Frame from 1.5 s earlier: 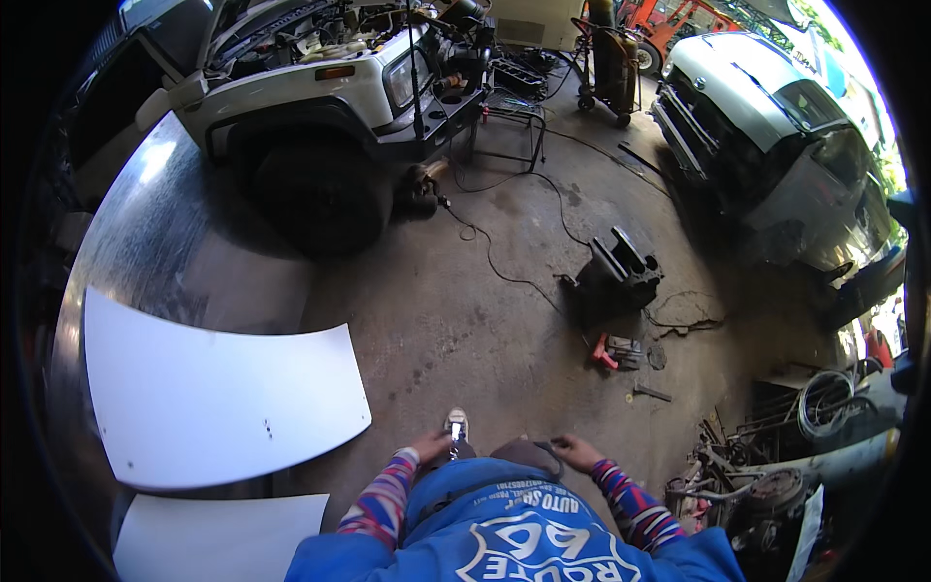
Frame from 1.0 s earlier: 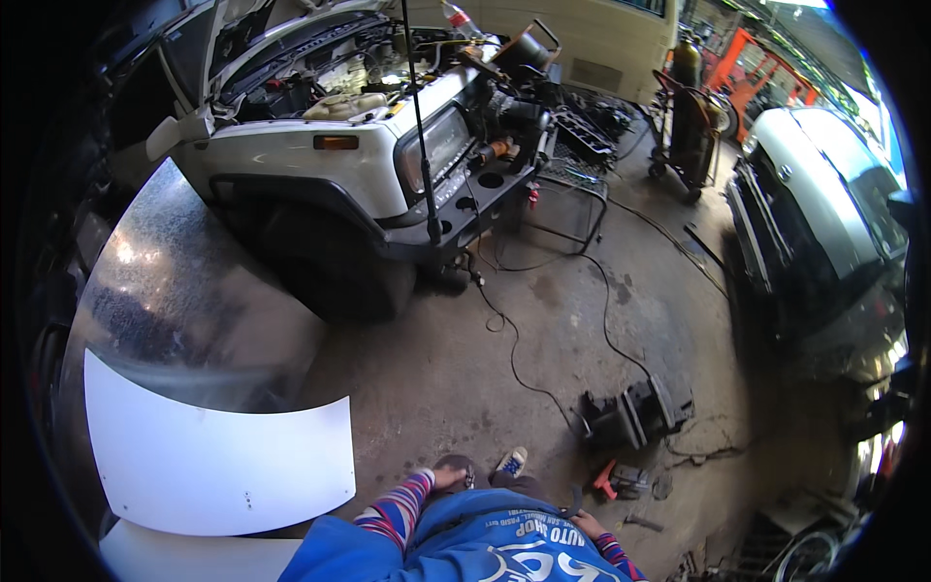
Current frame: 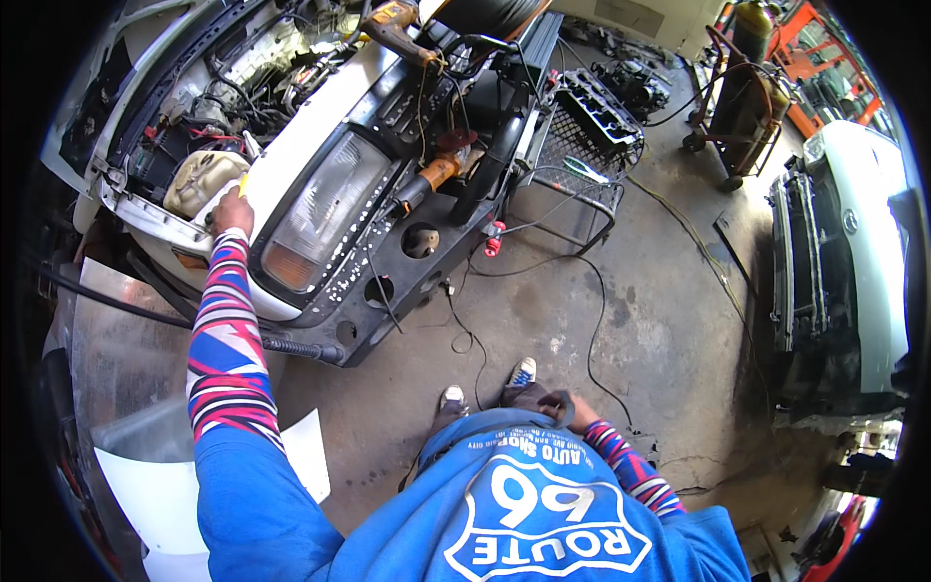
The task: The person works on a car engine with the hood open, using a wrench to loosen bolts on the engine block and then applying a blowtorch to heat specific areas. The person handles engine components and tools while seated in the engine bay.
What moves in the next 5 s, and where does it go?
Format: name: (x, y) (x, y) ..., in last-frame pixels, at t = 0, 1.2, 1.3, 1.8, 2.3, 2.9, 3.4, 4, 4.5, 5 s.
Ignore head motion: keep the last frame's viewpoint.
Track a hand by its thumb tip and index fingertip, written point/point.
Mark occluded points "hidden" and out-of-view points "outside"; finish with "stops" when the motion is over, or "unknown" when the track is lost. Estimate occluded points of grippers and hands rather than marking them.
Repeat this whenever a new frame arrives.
yellow utility knife: (243, 185) (234, 210) (236, 194) (290, 132) (280, 142) (295, 151) (302, 146) (304, 148) (307, 147) (310, 136)
left hand: (241, 197)/(238, 192) (238, 193)/(226, 212) (238, 171)/(224, 184) (293, 126)/(280, 111) (289, 127)/(284, 138) (298, 142)/(288, 144) (303, 140)/(292, 143) (307, 141)/(294, 146) (310, 140)/(297, 148) (313, 134)/(299, 139)
right hand: (541, 412)/(541, 404) (589, 302)/(589, 307) (608, 224)/(605, 229) (589, 29)/(584, 42) (570, 36)/(556, 41) (589, 66)/(588, 90) outside (427, 1)/outside (440, 10)/(470, 0) (347, 54)/(346, 53)

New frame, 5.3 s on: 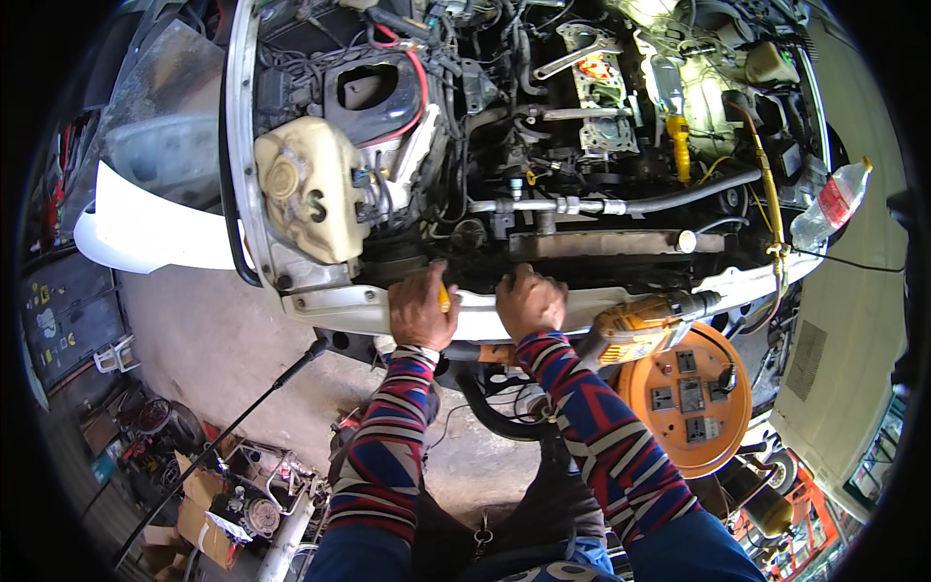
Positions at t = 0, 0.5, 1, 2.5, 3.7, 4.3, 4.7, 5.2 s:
yellow utility knife: (444, 297) (432, 307) (414, 292) hidden hidden hidden hidden hidden
left hand: (453, 286)/(441, 263) (448, 299)/(447, 271) (426, 282)/(424, 263) (166, 437)/(160, 449) outside/(413, 17) (546, 57)/(521, 62) (533, 53)/(506, 57) (521, 73)/(514, 77)
right hand: (510, 275)/(521, 279) (520, 276)/(525, 275) (512, 275)/(519, 281) (492, 277)/(508, 280) (487, 273)/(494, 285) (482, 279)/(492, 286) (479, 289)/(494, 288) (758, 296)/(768, 316)

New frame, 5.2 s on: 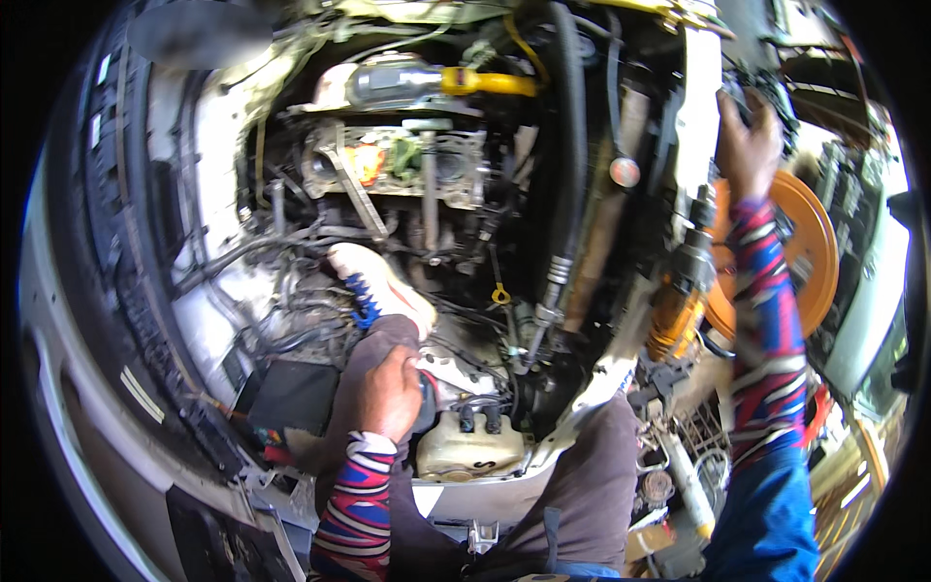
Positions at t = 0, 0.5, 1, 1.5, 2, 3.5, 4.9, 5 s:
left hand: (412, 359)/(414, 357) (398, 246)/(395, 244) (410, 181)/(399, 186) (400, 173)/(387, 179) (360, 171)/(353, 182) (397, 169)/(390, 189) (399, 172)/(391, 163) (405, 169)/(395, 156)
right hand: (723, 95)/(750, 88) (694, 72)/(731, 85) (693, 87)/(732, 95) (697, 84)/(735, 101) (690, 86)/(733, 95) (725, 69)/(747, 86) (696, 66)/(711, 62) (696, 68)/(712, 64)

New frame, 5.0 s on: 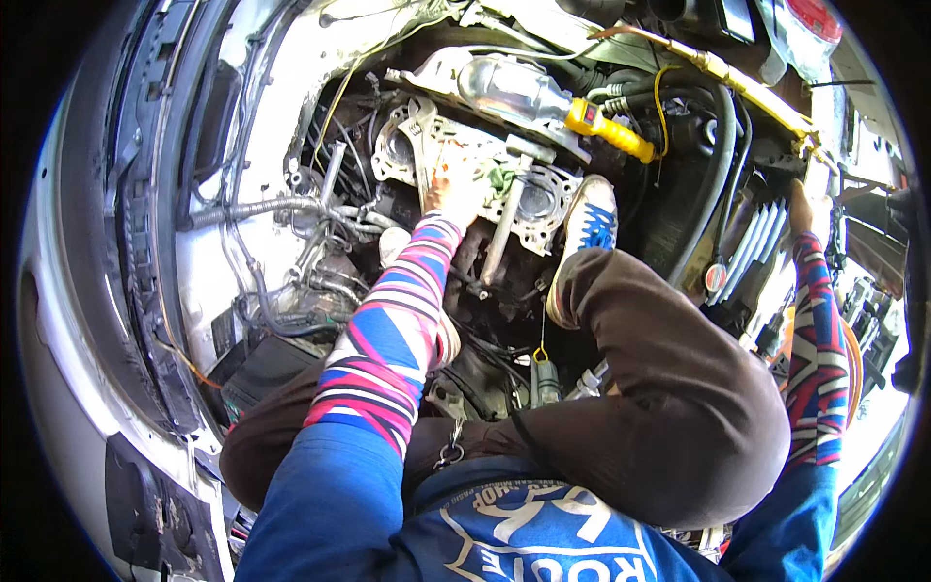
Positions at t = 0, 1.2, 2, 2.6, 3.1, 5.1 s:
green rag: (502, 182) (493, 174) (325, 228) (346, 173) (363, 175) (363, 175)
orange rag: (455, 159) (455, 159) (455, 159) (455, 159) (451, 155) (333, 183)
left hand: (484, 181)/(478, 163) (491, 188)/(474, 183) (272, 230)/(271, 236) (385, 189)/(372, 191) (451, 157)/(436, 152) (346, 188)/(326, 188)
right hand: (790, 185)/(803, 185) (797, 196)/(806, 190) (786, 181)/(814, 191) (793, 190)/(823, 199) stops

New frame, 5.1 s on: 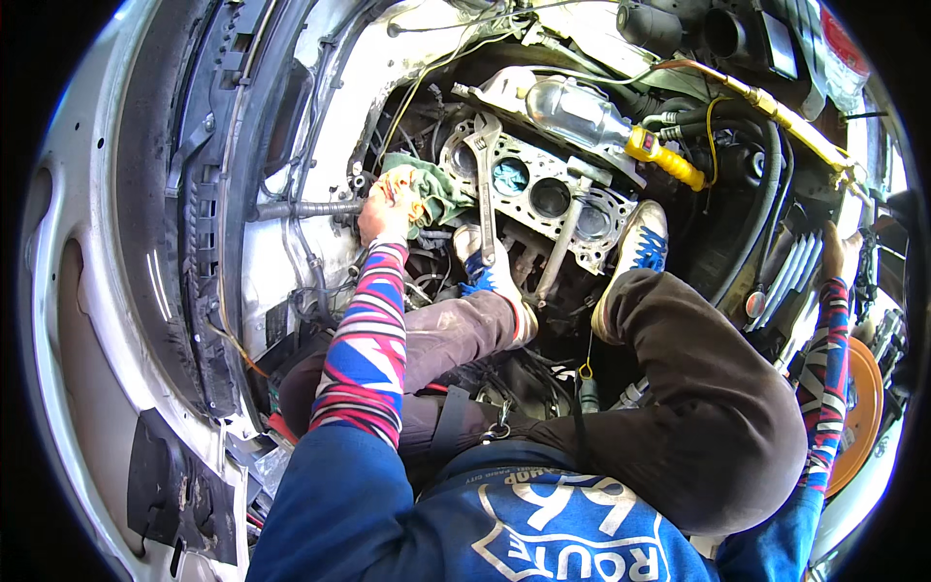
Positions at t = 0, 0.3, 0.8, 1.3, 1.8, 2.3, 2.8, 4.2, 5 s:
orange rag: (399, 189) (391, 194) (429, 198) stops
blue rag: (509, 176) (509, 176) (511, 167) (444, 164) (385, 180) (404, 199) stops
left hand: (407, 194)/(387, 192) (432, 186)/(420, 184) (504, 176)/(499, 180) (405, 177)/(401, 180) (368, 203)/(355, 201) (406, 229)/(370, 228) (393, 215)/(395, 211) (554, 166)/(544, 168) (514, 192)/(504, 203)
right hand: (829, 223)/(852, 231) (831, 220)/(854, 230) (832, 229)/(850, 232) (828, 224)/(849, 227) (828, 222)/(851, 229) (832, 224)/(854, 234) (834, 214)/(855, 225) (814, 243)/(832, 163) (783, 258)/(784, 171)

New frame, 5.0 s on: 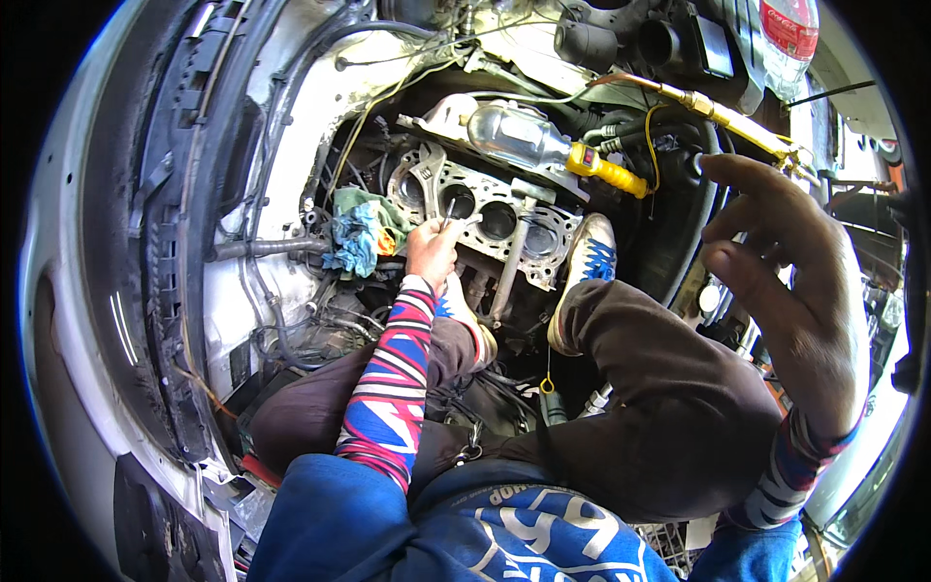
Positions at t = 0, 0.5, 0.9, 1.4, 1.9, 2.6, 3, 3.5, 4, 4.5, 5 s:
yellow utility knife: (448, 214) (413, 199) (315, 172) (406, 177) (452, 140) (466, 174) (531, 217) hidden hidden hidden (542, 240)
left hand: (461, 222)/(452, 234) (406, 199)/(401, 208) (330, 178)/(335, 183) (430, 192)/(431, 200) (467, 149)/(479, 149) (475, 176)/(467, 185) (551, 217)/(546, 216) (482, 194)/(474, 202) (485, 193)/(474, 196) (476, 188)/(470, 195) (554, 237)/(553, 238)
right hand: (721, 255)/(716, 173) (696, 245)/(700, 186) (693, 244)/(694, 183) (655, 235)/(669, 166) (669, 160)/(642, 160) (554, 196)/(543, 210) (561, 198)/(547, 208) (572, 230)/(563, 227) (571, 231)/(563, 227) (572, 231)/(563, 228) (559, 227)/(549, 235)

